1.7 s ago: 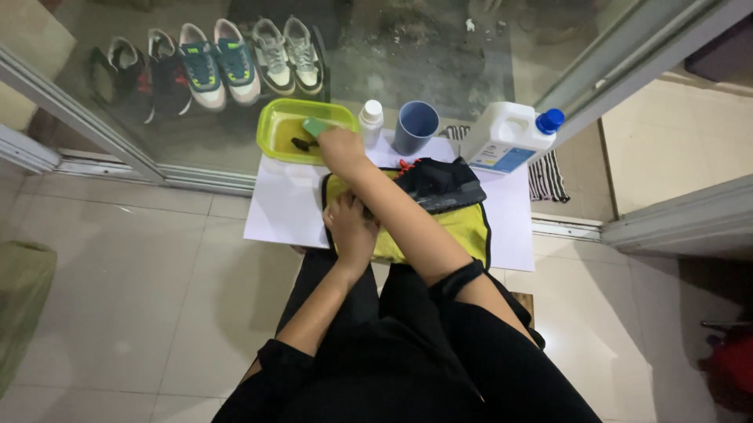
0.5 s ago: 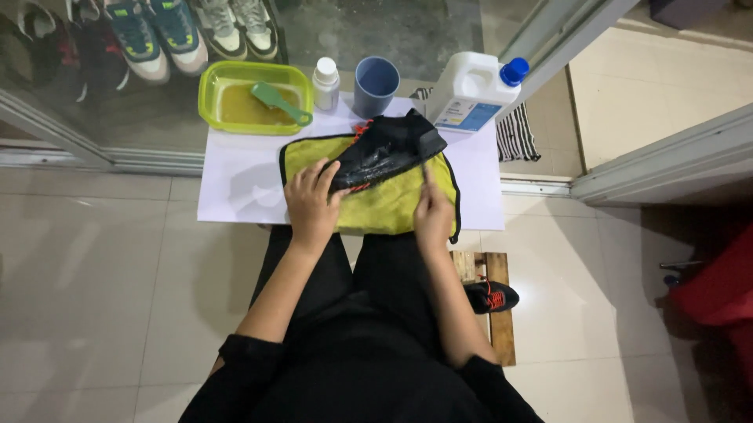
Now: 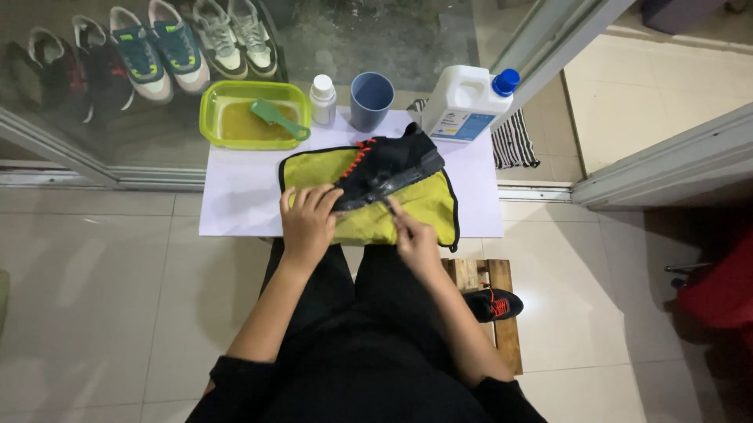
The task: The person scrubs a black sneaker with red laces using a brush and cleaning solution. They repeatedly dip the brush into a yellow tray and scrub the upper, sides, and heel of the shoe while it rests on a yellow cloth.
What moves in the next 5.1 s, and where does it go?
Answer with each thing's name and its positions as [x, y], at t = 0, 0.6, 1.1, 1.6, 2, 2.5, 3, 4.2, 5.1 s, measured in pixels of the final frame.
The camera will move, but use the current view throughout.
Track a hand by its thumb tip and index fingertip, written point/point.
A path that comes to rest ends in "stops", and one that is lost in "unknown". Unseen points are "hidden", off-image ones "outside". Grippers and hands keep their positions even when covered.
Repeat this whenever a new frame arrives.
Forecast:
small black toothbrush-style brush: [391, 203] [388, 193] [397, 191] [423, 176] [428, 165] [369, 143] [269, 122] [418, 193] [389, 208]
left hand: [333, 212]/[340, 192] [340, 217]/[341, 197] [333, 216]/[342, 200] [329, 217]/[342, 201] [330, 221]/[344, 207] [339, 213]/[341, 199] [338, 220]/[339, 201] [362, 210]/[346, 184] [362, 212]/[349, 187]
right hand: [395, 223]/[386, 214] [400, 219]/[391, 193] [407, 218]/[398, 200] [428, 195]/[425, 173] [433, 194]/[432, 169] [382, 173]/[377, 146] [288, 124]/[288, 127] [421, 210]/[418, 200] [396, 237]/[390, 228]

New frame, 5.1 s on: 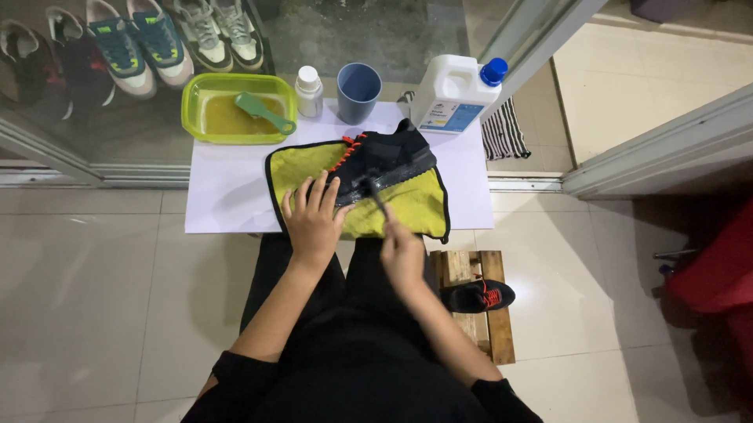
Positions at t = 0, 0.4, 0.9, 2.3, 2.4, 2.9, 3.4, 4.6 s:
black sneaker with red laces: [373, 163] [370, 161] [371, 165] [354, 163] [351, 161] [345, 161] [356, 159] [355, 162]
small black toothbrush-style brush: [379, 202] [367, 192] [415, 156] [249, 114] [261, 112] [365, 127] [375, 172] [367, 141]
left hand: [351, 206]/[337, 181] [347, 205]/[334, 179] [346, 211]/[340, 186] [316, 208]/[315, 184] [316, 209]/[314, 183] [341, 200]/[325, 170] [343, 197]/[333, 177] [343, 199]/[336, 186]
right hand: [386, 231]/[380, 222] [376, 217]/[372, 203] [420, 183]/[418, 159] [265, 120]/[265, 123] [281, 133]/[282, 134] [381, 156]/[380, 137] [386, 202]/[380, 178] [393, 155]/[376, 147]

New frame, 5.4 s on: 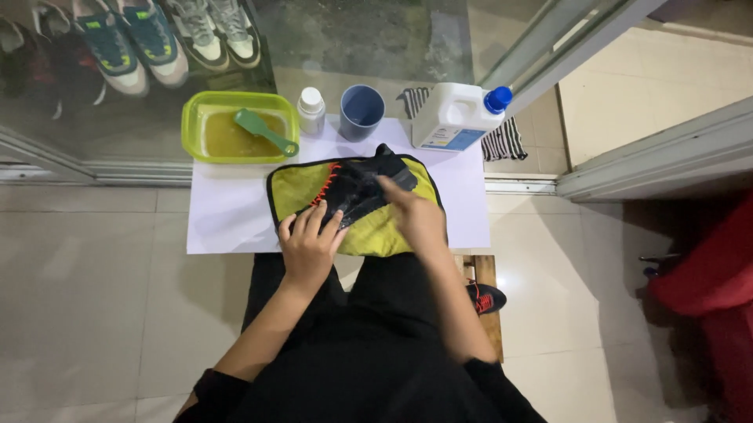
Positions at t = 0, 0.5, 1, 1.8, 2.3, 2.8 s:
small black toothbrush-style brush: [375, 177] [409, 175] [376, 188] [408, 178] [382, 186] [355, 199]
left hand: [346, 227]/[339, 215] [345, 227]/[338, 215] [345, 231]/[340, 218] [346, 236]/[345, 227] [348, 236]/[346, 227] [349, 239]/[349, 234]
right hand: [395, 206]/[379, 181] [414, 205]/[409, 176] [392, 218]/[378, 191] [419, 202]/[414, 181] [397, 220]/[386, 191] [376, 222]/[364, 206]

